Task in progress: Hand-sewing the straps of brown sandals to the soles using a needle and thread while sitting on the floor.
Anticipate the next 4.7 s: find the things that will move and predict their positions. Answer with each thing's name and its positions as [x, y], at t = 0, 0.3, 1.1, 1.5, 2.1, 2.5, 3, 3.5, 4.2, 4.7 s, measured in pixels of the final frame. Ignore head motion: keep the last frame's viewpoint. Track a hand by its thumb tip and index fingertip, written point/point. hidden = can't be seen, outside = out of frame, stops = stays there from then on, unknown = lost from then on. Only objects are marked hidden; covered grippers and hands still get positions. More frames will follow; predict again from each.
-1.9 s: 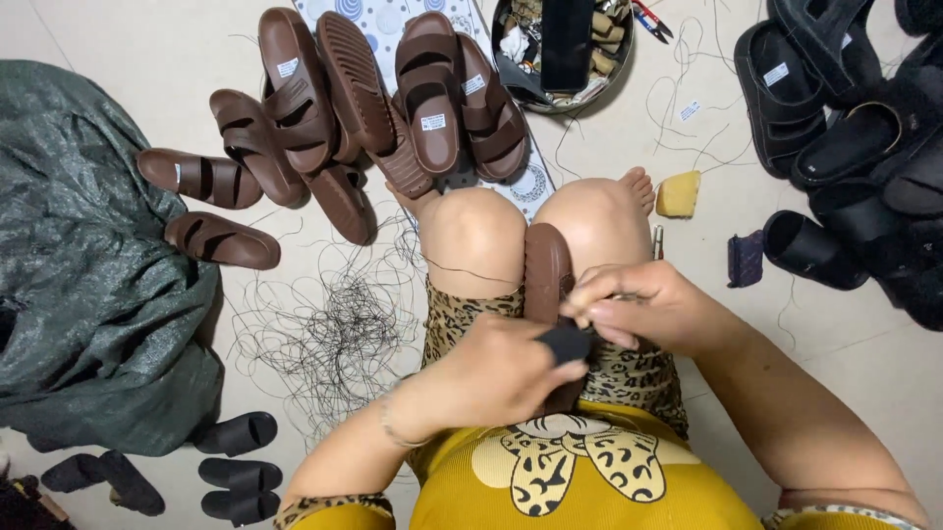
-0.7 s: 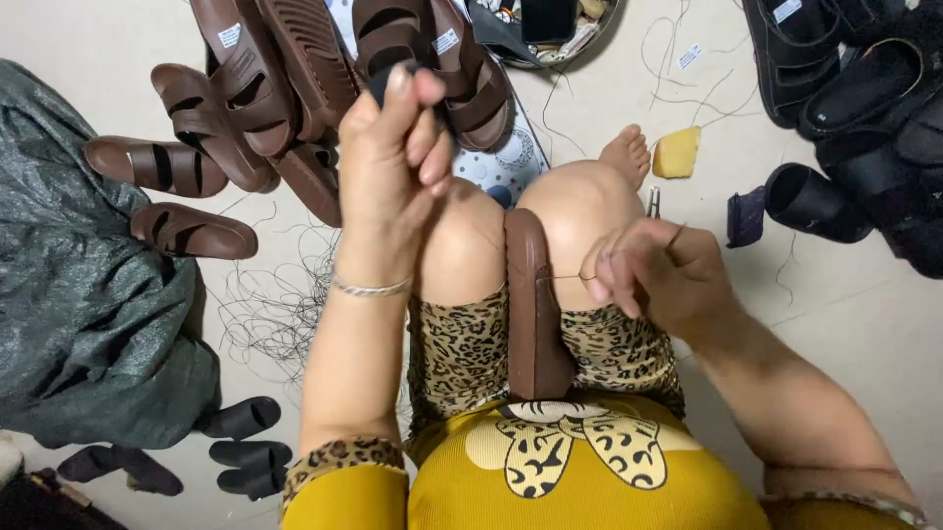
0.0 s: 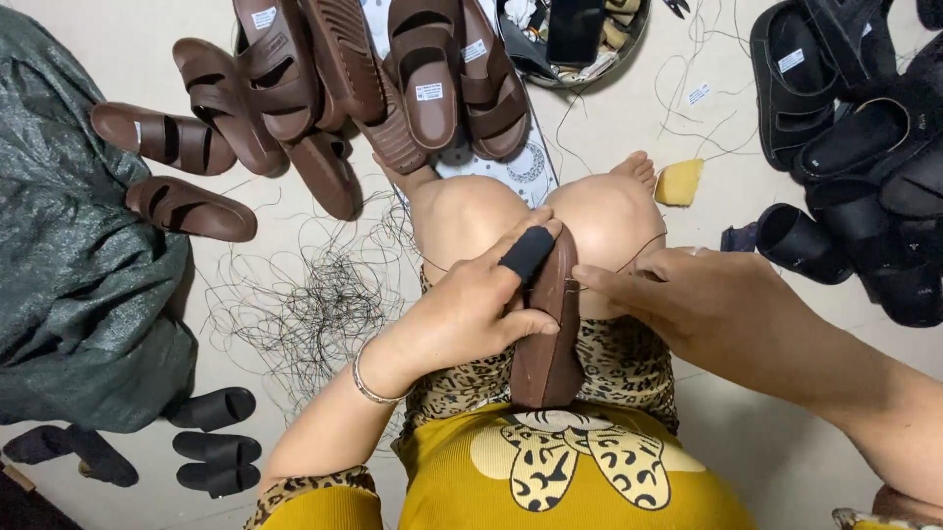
wooden-handled sewing awl: [648, 275] [653, 273] [629, 273] [613, 273] [614, 278] [609, 271] [618, 272] [696, 281] [639, 270] [605, 264]
dark sewing thread: [637, 256] [637, 256] [573, 270] [538, 277] [507, 286] [532, 274] [549, 275] [600, 278] [562, 282] [538, 285]
left hand: [557, 330]/[555, 218] [559, 328]/[559, 221] [575, 320]/[536, 265] [534, 278]/[532, 270] [485, 296]/[485, 264] [524, 312]/[514, 277] [538, 284]/[531, 285] [523, 289]/[518, 251] [552, 303]/[548, 270] [525, 284]/[501, 231]
right hand: [655, 298]/[592, 277] [695, 299]/[605, 279] [600, 282]/[559, 240] [595, 291]/[591, 251] [629, 293]/[587, 249] [605, 290]/[585, 243] [603, 279]/[614, 267] [691, 284]/[649, 254] [663, 271]/[610, 267] [595, 284]/[600, 253]

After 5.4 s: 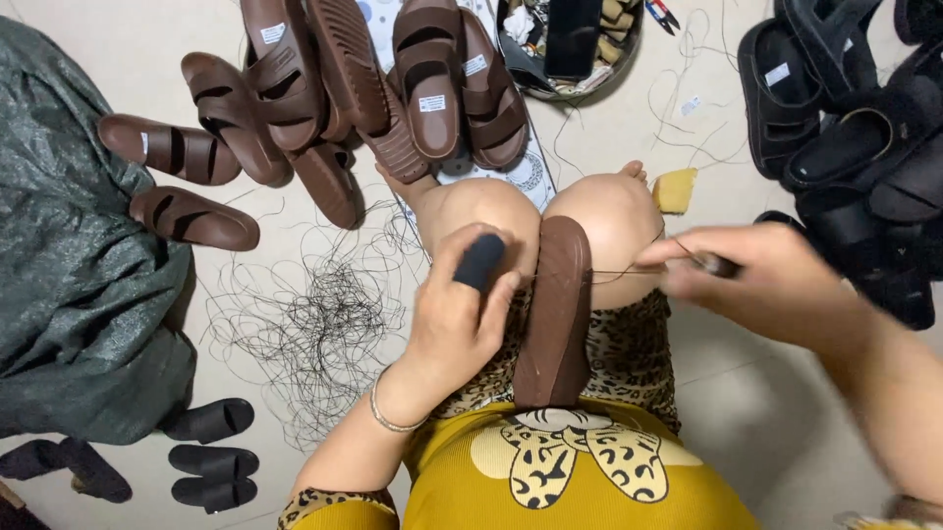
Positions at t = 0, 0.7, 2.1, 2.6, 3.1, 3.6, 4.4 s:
wooden-handled sewing awl: [715, 265] hidden [664, 292] [640, 299] [590, 281] [666, 295] [644, 284]
dark sewing thread: [611, 274] hidden [607, 251] [615, 247] [608, 230] [610, 246] [610, 244]
left hand: [517, 279]/[505, 244] [543, 274]/[550, 292] [501, 238]/[498, 190] [568, 318]/[567, 222] [552, 310]/[529, 251] [555, 320]/[562, 291] [555, 316]/[544, 280]
right hand: [671, 289]/[651, 265] [629, 231]/[631, 247] [647, 304]/[627, 302] [665, 320]/[596, 288] [592, 287]/[600, 293] [648, 285]/[618, 262] [643, 307]/[590, 289]

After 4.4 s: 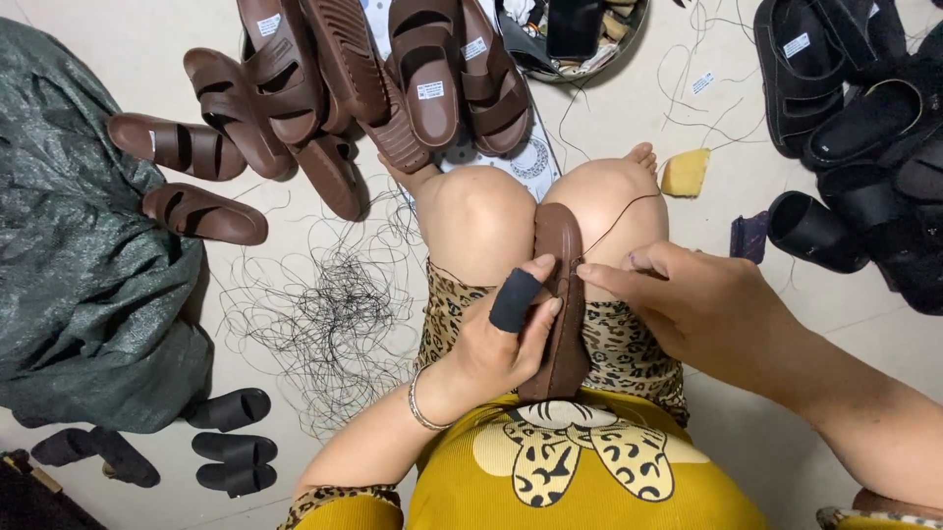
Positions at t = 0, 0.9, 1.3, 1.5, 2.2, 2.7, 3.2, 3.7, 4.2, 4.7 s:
brown sandal: [560, 302] [564, 302] [558, 309] [560, 321] [544, 304] stops
wooden-handled sewing awl: [645, 271] [623, 278] [671, 299] [626, 321] [739, 263] [726, 284] [711, 309] [668, 267] hidden hidden
dark sewing thread: [607, 230] [615, 222] [598, 250] [601, 247] [604, 256] [595, 285] [615, 285] [595, 263] [561, 255] [586, 251]
left hand: [552, 305]/[539, 268] [549, 302]/[537, 243] [473, 277]/[452, 240] [557, 306]/[558, 285] [510, 309]/[487, 340] [525, 307]/[489, 348] [537, 187]/[557, 159] [448, 26]/[479, 41] [258, 236]/[289, 226] [379, 231]/[369, 217]
right hand: [645, 294]/[590, 276] [646, 292]/[617, 277] [631, 310]/[631, 327] [627, 348]/[630, 357] [697, 207]/[705, 190] [603, 243]/[602, 252] [649, 331]/[655, 325] [624, 264]/[626, 282] [713, 213]/[708, 213] [656, 219]/[669, 207]

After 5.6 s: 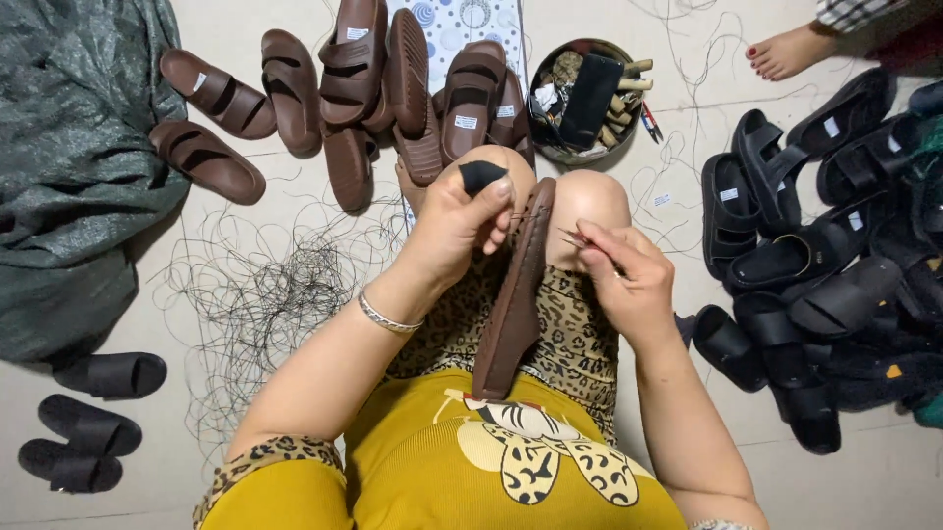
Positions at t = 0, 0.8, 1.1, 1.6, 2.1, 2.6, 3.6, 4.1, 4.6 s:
brown sandal: [516, 291] [516, 291] [517, 286] [515, 281] [515, 281] [540, 261] [199, 103] stops
brown sandal: [348, 165] [348, 165] [348, 165] [348, 165] [348, 165] [348, 165] [341, 147] [340, 158] [432, 185]
wooden-handled sewing awl: [619, 268] [627, 246] [621, 247] [629, 246] [660, 225] [679, 297] [643, 261] [647, 272] [659, 346]
small red thread snips: [582, 241] [580, 202] [584, 200] [581, 202] [616, 223] [646, 241] [634, 195] [627, 211] [650, 320]
dark sewing thread: [516, 221] [500, 189] hidden hidden hidden hidden hidden hidden hidden
left hand: [511, 179]/[506, 197] [511, 221]/[502, 241] [527, 221]/[502, 229] [518, 212]/[490, 228] [487, 196]/[488, 204] [504, 367]/[498, 346] [360, 176]/[346, 193] [329, 186]/[324, 192] [353, 252]/[349, 257]
right hand: [586, 251]/[587, 225] [590, 222]/[605, 206] [587, 223]/[609, 204] [588, 224]/[604, 206] [594, 212]/[603, 207] [695, 238]/[684, 241] [656, 211]/[646, 216] [633, 226]/[632, 231] [645, 318]/[652, 316]

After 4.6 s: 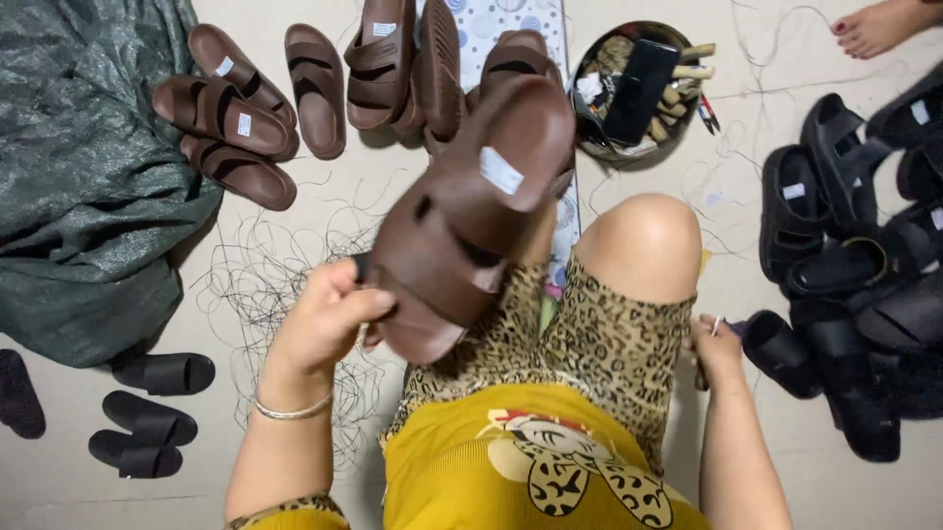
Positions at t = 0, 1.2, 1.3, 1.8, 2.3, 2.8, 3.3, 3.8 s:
brown sandal: [471, 218] [617, 245] [615, 246] [616, 240] [617, 240] [618, 249] [618, 249] [624, 255]
wooden-handled sewing awl: [707, 353] [654, 346] [655, 349] [669, 354] [622, 334] [673, 346] [633, 327] [677, 349]
small red thread snips: [698, 327] [680, 348] stops
dark sewing thread: hidden hidden hidden hidden hidden [587, 409] [548, 313] [562, 327]
left hand: [391, 300]/[387, 304] [578, 365]/[590, 261] [581, 363]/[592, 259] [589, 363]/[597, 262] [595, 358]/[594, 274] [537, 420]/[578, 325] [497, 330]/[499, 304] [541, 332]/[512, 343]
right hand: [692, 322]/[699, 319] [640, 372]/[614, 338] [640, 374]/[611, 338] [664, 367]/[624, 333] [617, 343]/[612, 335] [673, 428]/[635, 436] [619, 333]/[621, 309] [680, 377]/[648, 340]

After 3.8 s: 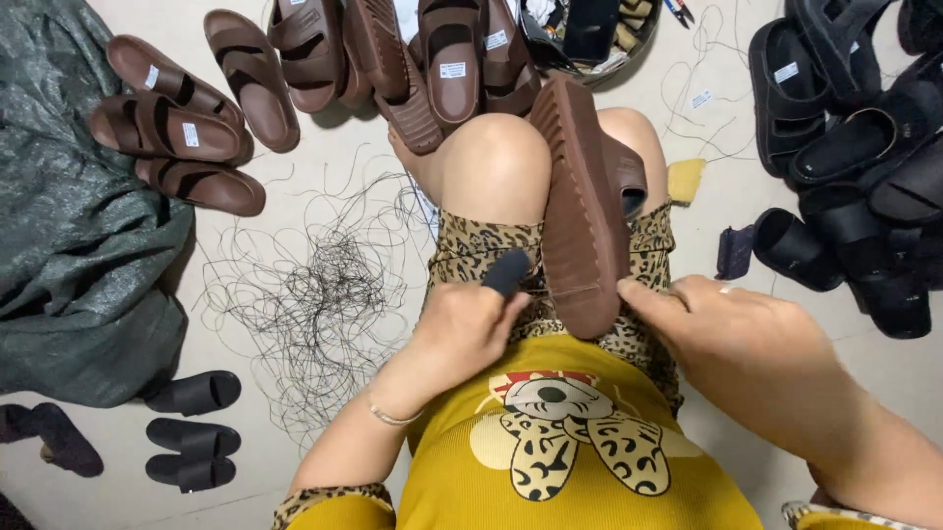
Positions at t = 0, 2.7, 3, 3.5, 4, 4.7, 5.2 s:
wooden-handled sewing awl: [663, 294] hidden [655, 297] [651, 292] [597, 278] [751, 316] [635, 365]
dark sewing thread: [542, 293] [500, 256] [546, 289] [546, 283] [547, 278] [637, 299] [588, 327]
left hand: [523, 301]/[496, 318] [167, 218]/[148, 230] [473, 252]/[470, 194] [570, 317]/[560, 213] [562, 307]/[544, 239] [559, 338]/[545, 333] [580, 419]/[595, 397]

